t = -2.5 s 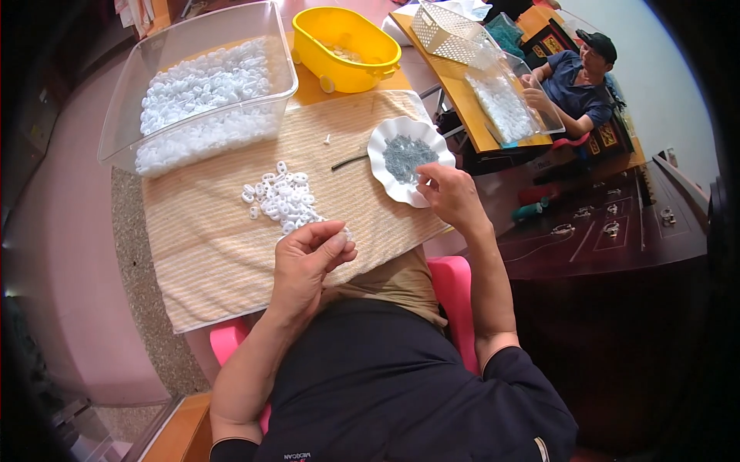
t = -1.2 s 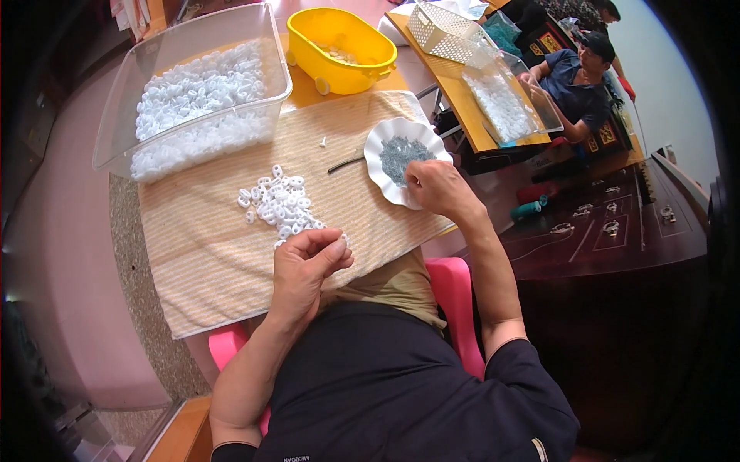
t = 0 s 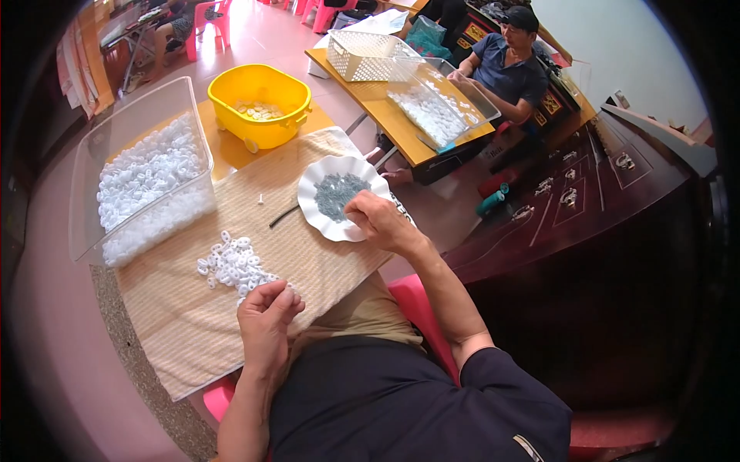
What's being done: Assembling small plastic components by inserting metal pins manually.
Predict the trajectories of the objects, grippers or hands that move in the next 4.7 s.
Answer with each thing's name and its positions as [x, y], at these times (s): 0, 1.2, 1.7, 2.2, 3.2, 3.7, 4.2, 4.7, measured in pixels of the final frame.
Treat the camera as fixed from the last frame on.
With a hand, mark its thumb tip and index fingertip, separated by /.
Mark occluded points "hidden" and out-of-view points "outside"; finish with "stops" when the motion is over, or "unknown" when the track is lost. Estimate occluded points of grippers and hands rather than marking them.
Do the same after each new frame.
right hand: [354, 215]/[352, 210] [304, 278]/[302, 280] stops

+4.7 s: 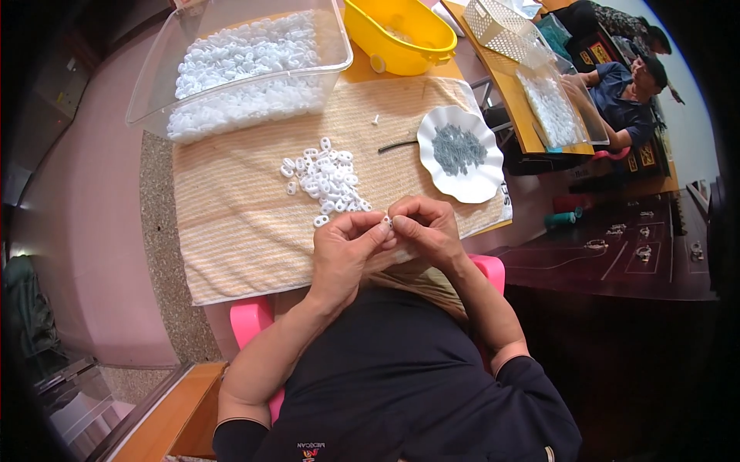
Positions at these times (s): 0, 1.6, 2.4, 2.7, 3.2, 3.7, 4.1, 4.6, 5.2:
small white plastic insert: [386, 221] [374, 210] [369, 209] [369, 209] [370, 209] [369, 209] [371, 210] stops
white oval two-hole plastic shell: hidden [356, 165] [384, 192] [384, 192] [384, 193] [384, 194] [391, 195] [390, 198] [388, 204]
tiny metal pin: [391, 219] [379, 206] hidden hidden hidden hidden hidden hidden hidden
left hand: [383, 225]/[383, 218] [369, 215]/[369, 205] [363, 212]/[363, 205] [364, 213]/[364, 205] [365, 212]/[364, 205] [364, 212]/[364, 205] [366, 213]/[366, 204] [370, 215]/[369, 206] [371, 216]/[372, 207]
right hand: [397, 221]/[394, 222] [362, 168]/[363, 162] [387, 200]/[377, 183] [393, 187]/[390, 178] [398, 198]/[391, 188] [394, 200]/[387, 187] [392, 205]/[389, 190] [394, 205]/[386, 190] [392, 212]/[382, 195]

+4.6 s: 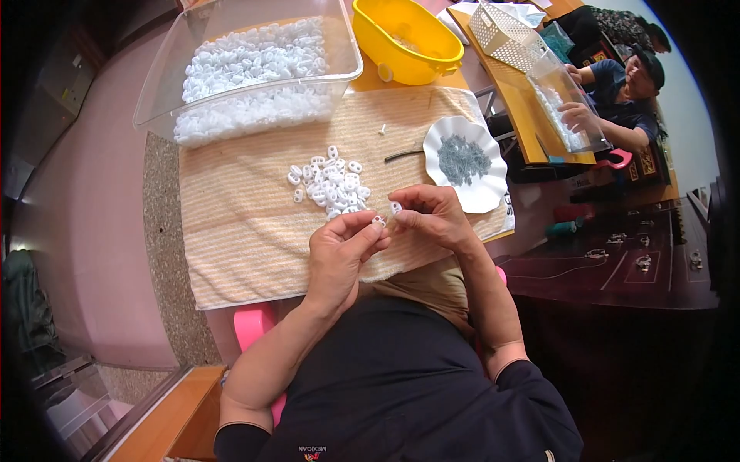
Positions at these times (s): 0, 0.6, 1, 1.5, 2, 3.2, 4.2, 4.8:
small white plastic insert: [378, 222] [380, 223] [379, 224] [381, 224] [382, 225] [386, 227] [387, 226] [392, 233]
white oval two-hole plastic shell: [395, 208] [393, 213] [394, 215] [395, 216] [391, 222] [393, 226] [394, 227] [397, 232]
left hand: [376, 225]/[375, 215] [378, 226]/[378, 216] [377, 226]/[378, 217] [379, 227]/[379, 219] [382, 229]/[382, 220] [384, 231]/[385, 223] [383, 232]/[385, 224] [390, 236]/[382, 236]
right hand: [400, 214]/[392, 199] [398, 221]/[388, 205] [399, 222]/[388, 205] [399, 223]/[388, 206] [397, 228]/[386, 212] [399, 234]/[386, 217] [398, 235]/[386, 219] [403, 241]/[390, 225]

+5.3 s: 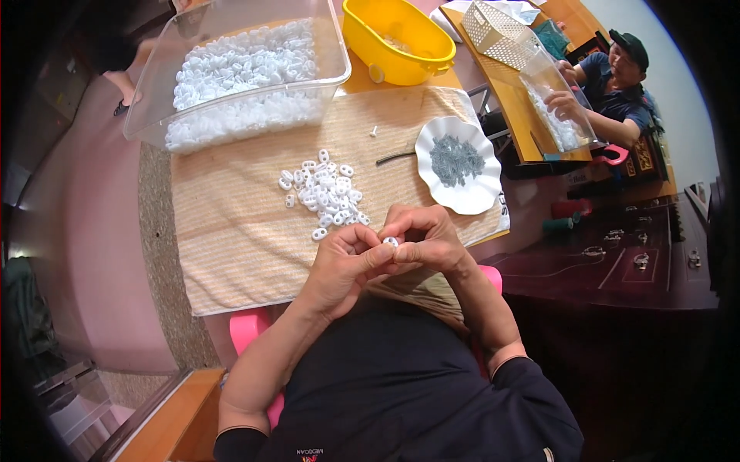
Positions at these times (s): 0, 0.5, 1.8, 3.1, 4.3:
left hand: [387, 245]/[378, 246] [379, 234]/[376, 231] [397, 247]/[395, 244] [392, 242]/[390, 241] [362, 221]/[366, 215]
right hand: [394, 259]/[382, 238] [424, 155]/[421, 149] [373, 168]/[369, 155] [343, 172]/[339, 162] [372, 216]/[374, 209]

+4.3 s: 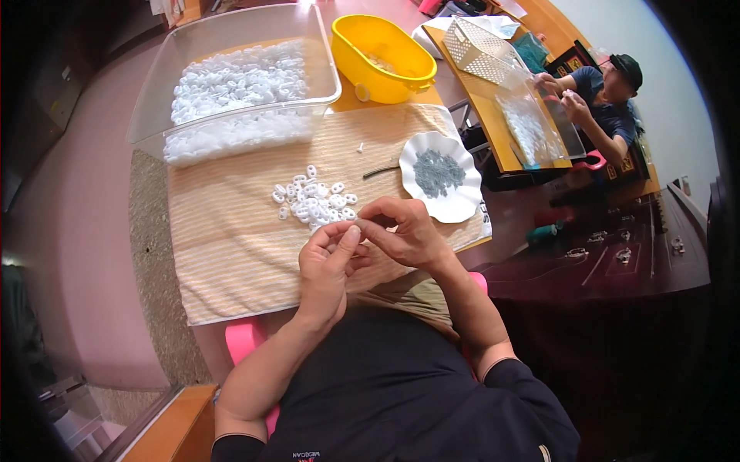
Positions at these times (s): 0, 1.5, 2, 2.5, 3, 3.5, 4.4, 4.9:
small white plastic insert: [356, 223] [365, 238] [371, 239] stops
left hand: [353, 230]/[357, 225] [356, 236]/[357, 234] [362, 239]/[360, 235] [364, 241]/[363, 236] stops
right hand: [362, 226]/[363, 220] [377, 243]/[374, 231] [454, 194]/[453, 181] [451, 191]/[450, 182] [450, 192]/[446, 189] [449, 196]/[449, 194] stops

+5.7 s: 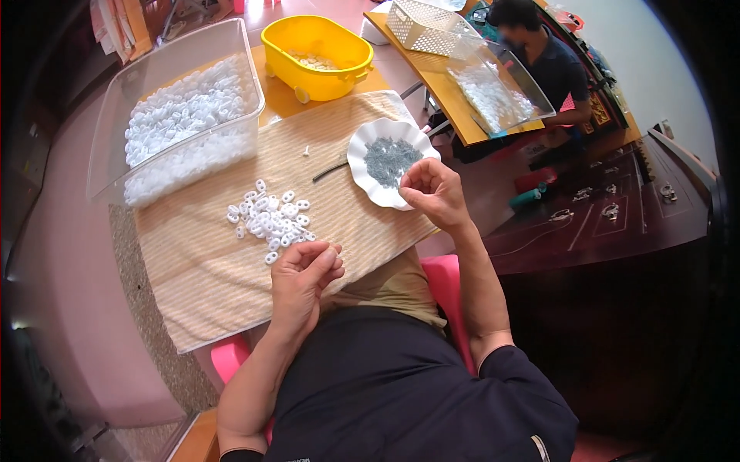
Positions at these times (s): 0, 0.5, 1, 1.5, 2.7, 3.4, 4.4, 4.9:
tiny metal pin: [400, 187] [354, 239] [345, 254] [337, 250] [329, 248] hidden hidden [337, 247]
right hand: [402, 191]/[408, 180] [362, 243]/[363, 228] [353, 255]/[353, 244] [346, 255]/[347, 246] [337, 251]/[349, 246] [339, 241]/[338, 239] [342, 245]/[350, 235] [343, 250]/[354, 237]

